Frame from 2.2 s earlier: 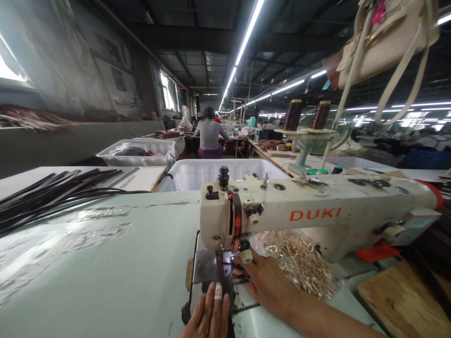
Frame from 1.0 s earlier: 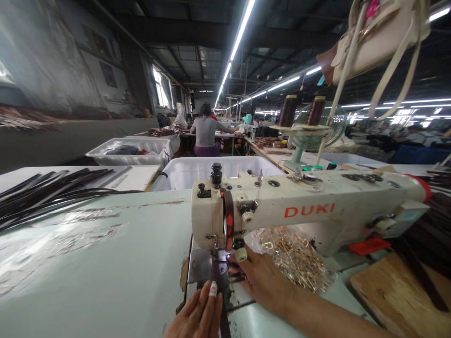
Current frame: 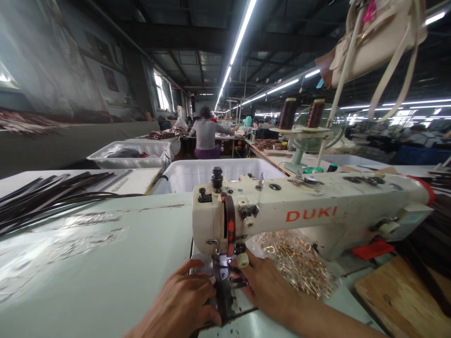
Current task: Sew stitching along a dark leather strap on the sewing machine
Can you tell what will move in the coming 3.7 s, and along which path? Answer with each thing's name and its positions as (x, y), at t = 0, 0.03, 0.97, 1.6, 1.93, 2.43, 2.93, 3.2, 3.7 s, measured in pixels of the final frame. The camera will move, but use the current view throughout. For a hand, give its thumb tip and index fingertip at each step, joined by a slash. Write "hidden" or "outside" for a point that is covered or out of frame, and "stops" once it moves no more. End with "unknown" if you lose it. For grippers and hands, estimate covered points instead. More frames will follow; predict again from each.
dark leather strap with metal clasps: (219, 289) (219, 289) hidden (213, 263) (204, 265) (196, 278) (187, 295) (184, 288) (215, 306)
right hand: (243, 280)/(232, 267) (243, 280)/(232, 266) (245, 281)/(233, 271) (244, 278)/(234, 267) (240, 276)/(233, 267) (245, 278)/(233, 265) (234, 289)/(226, 277) outside outside/(234, 335)

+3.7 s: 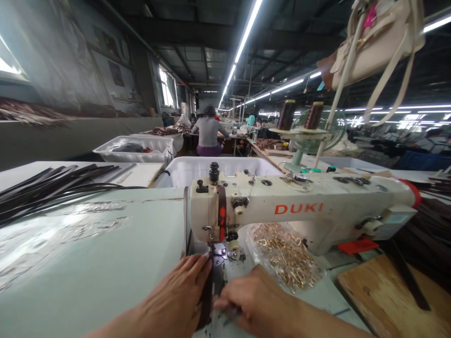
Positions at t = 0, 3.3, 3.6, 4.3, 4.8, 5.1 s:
right hand: (224, 316)/(224, 313) (241, 275)/(229, 271) (240, 275)/(229, 270) stops

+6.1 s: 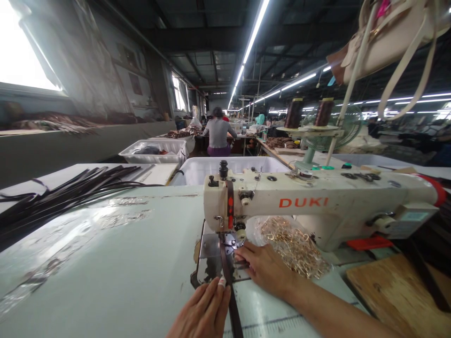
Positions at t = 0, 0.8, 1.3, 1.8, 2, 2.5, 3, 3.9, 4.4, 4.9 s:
dark leather strap with metal clasps: (226, 269) (226, 270) (227, 272) (227, 273) (226, 267) (225, 258) (218, 252) (207, 242) (192, 250) (194, 255)
small metal thread snips: hidden hidden hidden hidden hidden hidden hidden hidden (232, 297) (188, 311)
left hand: (219, 313)/(231, 291) (220, 313)/(230, 292) outside/(233, 291) (222, 323)/(228, 277) (221, 316)/(224, 273) (224, 285)/(227, 266) unknown
right hand: (247, 263)/(239, 259) (247, 264)/(238, 258) (247, 263)/(237, 257) (243, 267)/(230, 257) (243, 267)/(231, 259) (245, 268)/(231, 258) (242, 268)/(232, 261) (247, 268)/(232, 259) (234, 296)/(226, 298) (195, 316)/(177, 314)

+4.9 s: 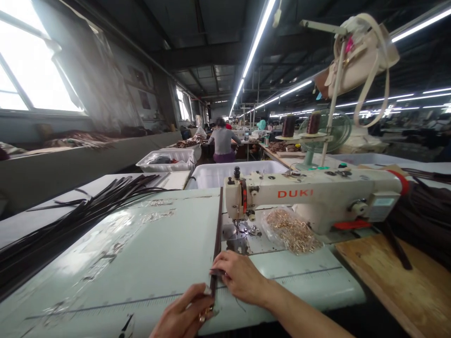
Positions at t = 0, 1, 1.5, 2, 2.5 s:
dark leather strap with metal clasps: (218, 235) (220, 247) (220, 251) stops
small metal thread snips: (218, 272) (220, 301) (233, 289) (216, 311) (230, 308)
left hand: (205, 308)/(213, 305) (202, 289)/(214, 301) (202, 292)/(213, 305) (208, 298)/(216, 313) (203, 296)/(215, 309)
right hand: (223, 275)/(210, 274) (222, 310)/(218, 292) (232, 299)/(227, 285) (222, 318)/(218, 306) (231, 312)/(226, 299)

